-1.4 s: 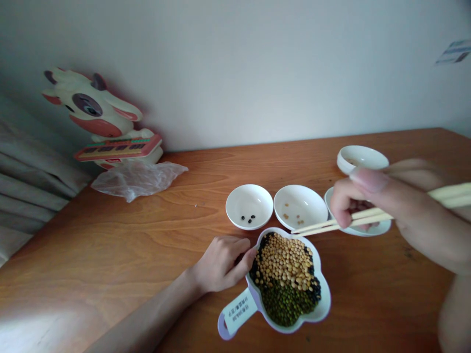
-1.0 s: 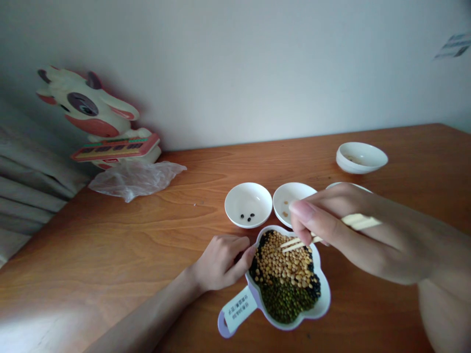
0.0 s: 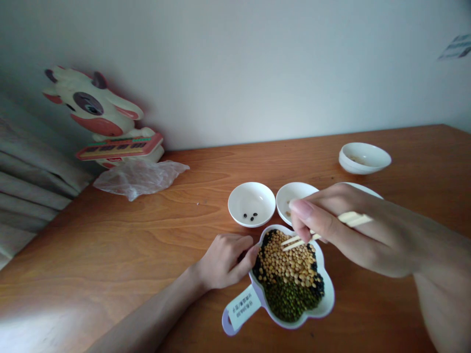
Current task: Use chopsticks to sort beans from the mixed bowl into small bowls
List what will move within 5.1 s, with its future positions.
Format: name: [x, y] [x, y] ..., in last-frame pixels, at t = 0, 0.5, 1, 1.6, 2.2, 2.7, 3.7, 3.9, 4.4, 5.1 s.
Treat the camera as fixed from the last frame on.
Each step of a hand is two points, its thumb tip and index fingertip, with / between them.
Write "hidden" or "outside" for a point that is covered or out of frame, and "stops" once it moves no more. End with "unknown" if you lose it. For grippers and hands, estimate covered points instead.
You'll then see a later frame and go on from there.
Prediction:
pair of wooden chopsticks: [325, 231] [337, 224] [324, 230] [325, 230] [324, 230] [331, 227] [320, 233] [319, 234] [320, 231] [317, 236]
right hand: [291, 214]/[313, 245] [305, 209]/[322, 239] [290, 213]/[310, 244] [292, 217]/[314, 242] [289, 215]/[310, 243] [298, 213]/[319, 239] [289, 214]/[312, 245] [284, 215]/[310, 247] [292, 215]/[309, 242] [284, 218]/[307, 247]

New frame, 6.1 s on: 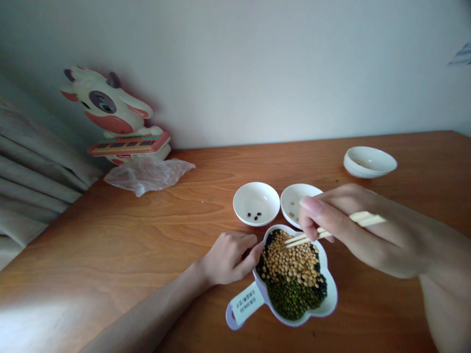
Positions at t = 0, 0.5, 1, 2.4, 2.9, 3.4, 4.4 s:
pair of wooden chopsticks: [325, 235] [325, 235] [327, 233] [367, 219] [381, 216] [397, 213] [335, 235]

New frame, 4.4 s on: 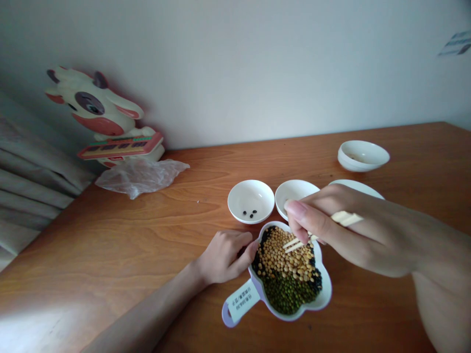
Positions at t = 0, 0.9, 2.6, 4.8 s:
pair of wooden chopsticks: [322, 231] [323, 232] [395, 192] hidden
right hand: [285, 215]/[313, 246] [288, 214]/[311, 245] [451, 122]/[400, 198] unknown

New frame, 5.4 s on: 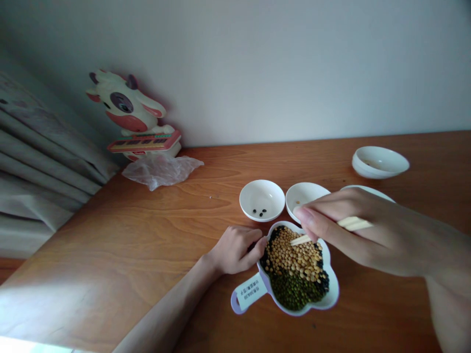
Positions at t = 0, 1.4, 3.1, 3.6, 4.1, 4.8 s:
pair of wooden chopsticks: [330, 231] [397, 244] [369, 244] [365, 241] [361, 244] hidden
left hand: [267, 242]/[254, 253] [279, 248]/[266, 259] stops
right hand: [297, 227]/[326, 247] [351, 235]/[377, 262] [330, 233]/[349, 258] [334, 231]/[349, 249] [330, 233]/[344, 256] unknown

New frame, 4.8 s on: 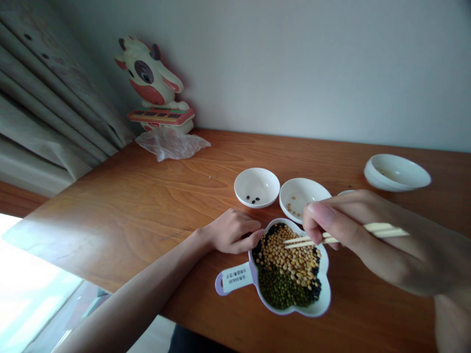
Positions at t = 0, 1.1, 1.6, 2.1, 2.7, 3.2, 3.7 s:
pair of wooden chopsticks: hidden [340, 238] [337, 239] [338, 241] [339, 241] [339, 240] [384, 236]

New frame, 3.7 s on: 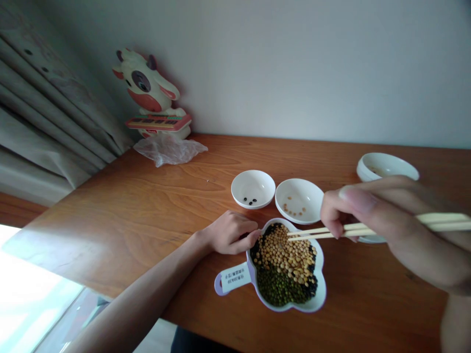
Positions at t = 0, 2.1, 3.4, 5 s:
pair of wooden chopsticks: [364, 228] [322, 237] [331, 242] [403, 204]
right hand: [330, 205]/[344, 239] [292, 223]/[312, 249] [294, 222]/[317, 252] [413, 154]/[388, 209]

